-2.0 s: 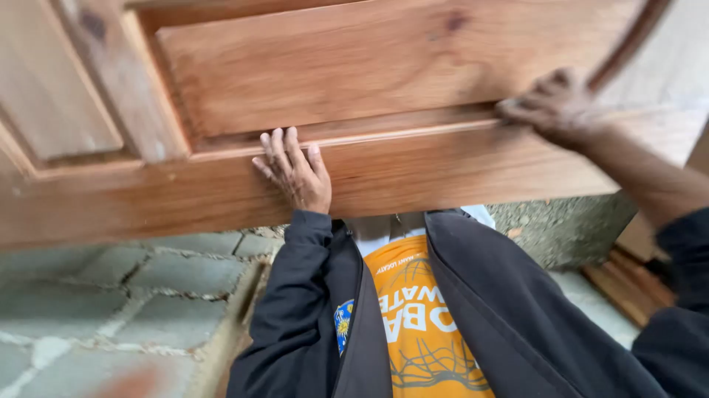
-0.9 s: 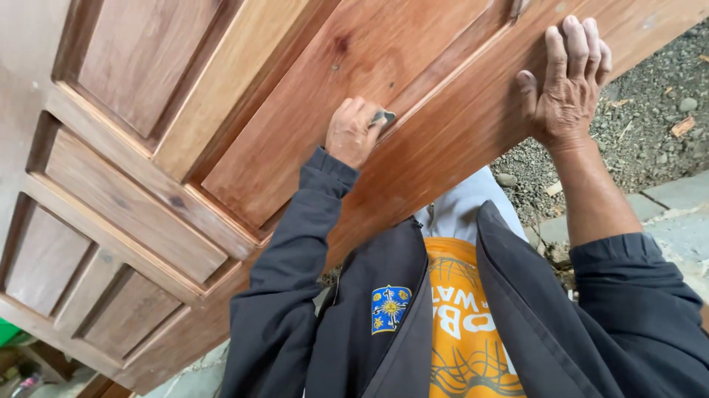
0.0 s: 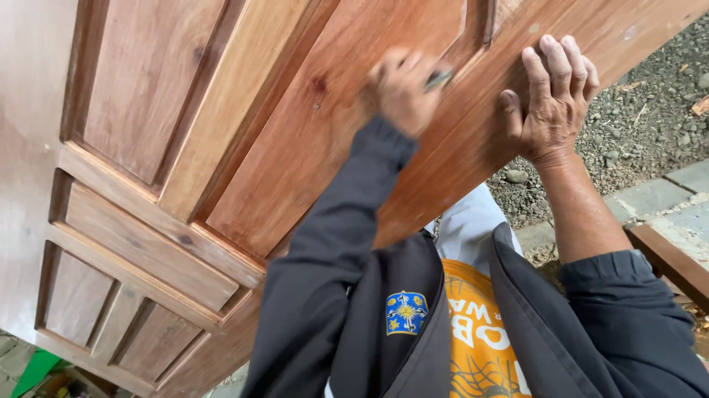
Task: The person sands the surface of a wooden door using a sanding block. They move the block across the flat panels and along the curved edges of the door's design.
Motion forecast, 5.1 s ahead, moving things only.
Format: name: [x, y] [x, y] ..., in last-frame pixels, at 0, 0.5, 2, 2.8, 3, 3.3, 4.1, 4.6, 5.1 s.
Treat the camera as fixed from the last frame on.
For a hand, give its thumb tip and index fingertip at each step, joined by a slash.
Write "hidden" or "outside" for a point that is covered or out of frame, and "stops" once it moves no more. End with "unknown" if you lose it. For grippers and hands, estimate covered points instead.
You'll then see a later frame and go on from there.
folded gray sandpaper block: [439, 78] [454, 60] [433, 79] [462, 22] [434, 56] [457, 35] outside [441, 16] [441, 76]
left hand: [443, 74]/[443, 71] [457, 53]/[453, 56] [420, 74]/[427, 65] [459, 26]/[454, 15] [437, 60]/[428, 62] [467, 37]/[459, 36] outside [460, 4]/outside [461, 38]/[461, 39]

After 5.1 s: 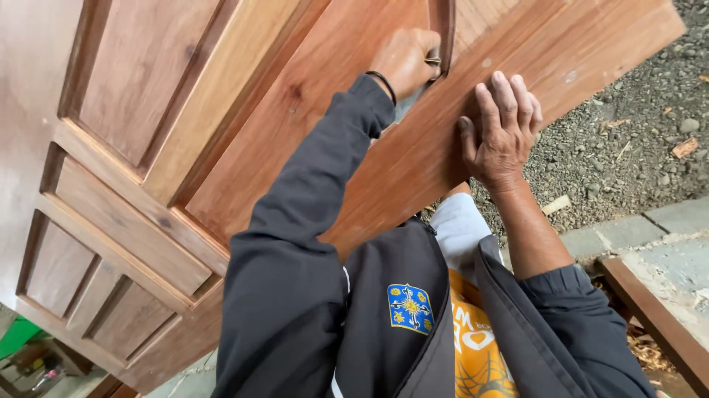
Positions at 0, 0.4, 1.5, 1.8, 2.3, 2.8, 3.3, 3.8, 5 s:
folded gray sandpaper block: [410, 98] [409, 93] outside [414, 37] [411, 6] [449, 129] [446, 57] hidden [417, 76]
left hand: [430, 66]/[429, 67] [430, 58]/[426, 57] [448, 21]/[433, 9] [443, 2]/outside [443, 22]/[433, 14] [459, 88]/[450, 102] [299, 67]/[263, 51] [295, 65]/[260, 48] [306, 64]/[277, 44]
right hand: [464, 117]/[479, 86] [463, 117]/[478, 86] [461, 119]/[477, 89] [464, 124]/[480, 92] [465, 120]/[480, 89] [445, 117]/[465, 91] [445, 54]/[455, 54] unknown

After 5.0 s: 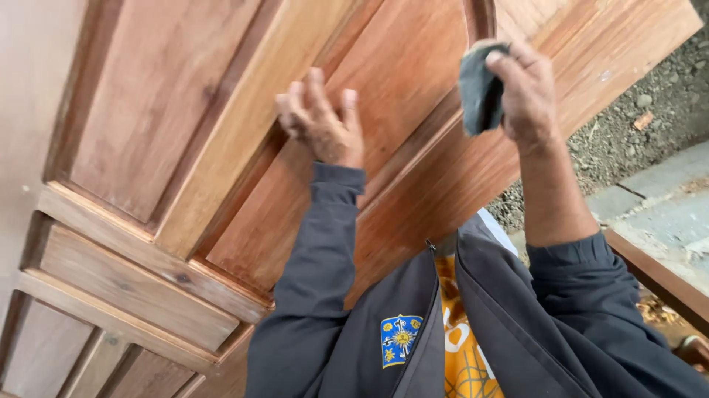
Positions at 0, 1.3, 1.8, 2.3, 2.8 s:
folded gray sandpaper block: [480, 91] [467, 12] hidden hidden hidden
left hand: [355, 91]/[323, 75] [320, 94]/[303, 85] [317, 89]/[299, 81] stops
right hand: [489, 55]/[478, 48] [482, 27]/[473, 18] unknown

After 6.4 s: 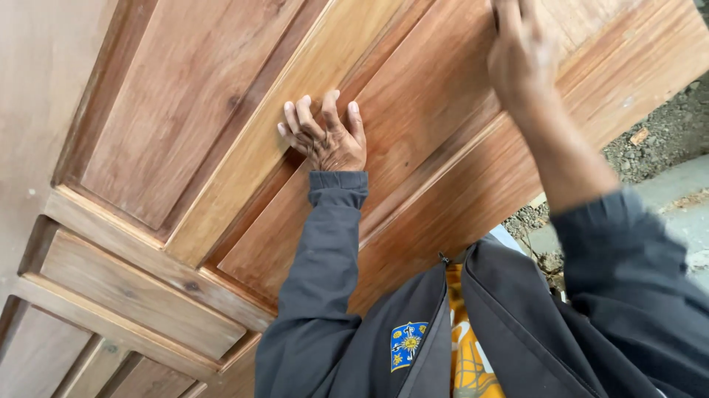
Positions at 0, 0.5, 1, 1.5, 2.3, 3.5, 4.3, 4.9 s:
folded gray sandpaper block: hidden [481, 134] [450, 192] [497, 119] [502, 111] [381, 222] [286, 313] [279, 312]
left hand: [349, 102]/[332, 95] [349, 103]/[332, 95] [358, 119]/[337, 104] [442, 202]/[428, 181] [430, 203]/[422, 191] [342, 276]/[312, 288] [311, 310]/[284, 335] [293, 343]/[274, 354]

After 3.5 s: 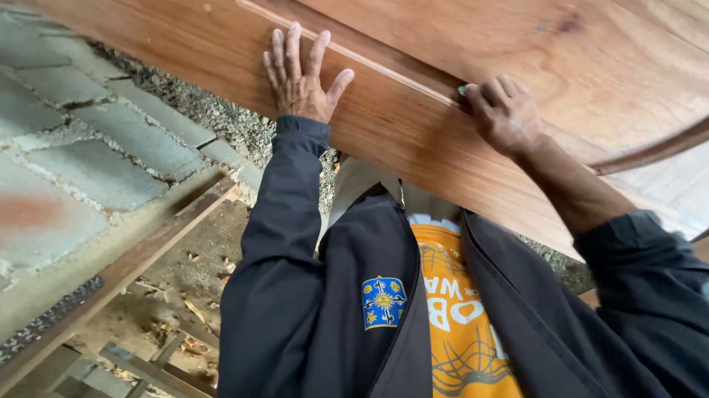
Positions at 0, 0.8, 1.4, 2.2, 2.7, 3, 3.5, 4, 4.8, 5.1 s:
folded gray sandpaper block: [463, 92] [268, 2] outside [452, 69] outside outside outside outside outside outside
left hand: [350, 72]/[320, 33] [278, 44]/[221, 11] [238, 27]/outside [377, 20]/outside [409, 1]/outside [402, 8]/outside [404, 10]/outside outside outside outside
right hand: [469, 98]/[475, 98] [279, 20]/[281, 9] [264, 5]/outside [476, 79]/[461, 80] outside outside outside outside outside outside

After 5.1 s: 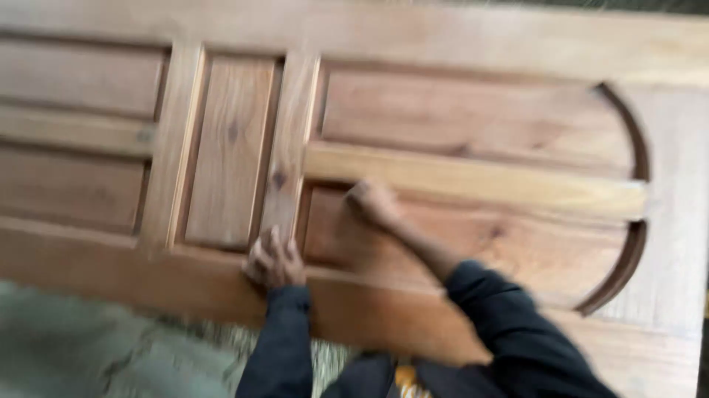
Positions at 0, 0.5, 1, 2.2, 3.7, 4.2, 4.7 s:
folded gray sandpaper block: [353, 197] [327, 197] [339, 197] [504, 220] [376, 233] [399, 215] [338, 190]
left hand: [291, 241]/[273, 230] [286, 246]/[266, 235] [287, 245]/[272, 234] [394, 220]/[361, 211] [365, 218]/[365, 215] [337, 233]/[324, 223] [337, 227]/[316, 218]
right hand: [356, 203]/[355, 204] [334, 199]/[328, 197] [344, 200]/[345, 199] [506, 220]/[501, 219] [374, 250]/[364, 232] [419, 220]/[401, 214] [354, 211]/[337, 201]

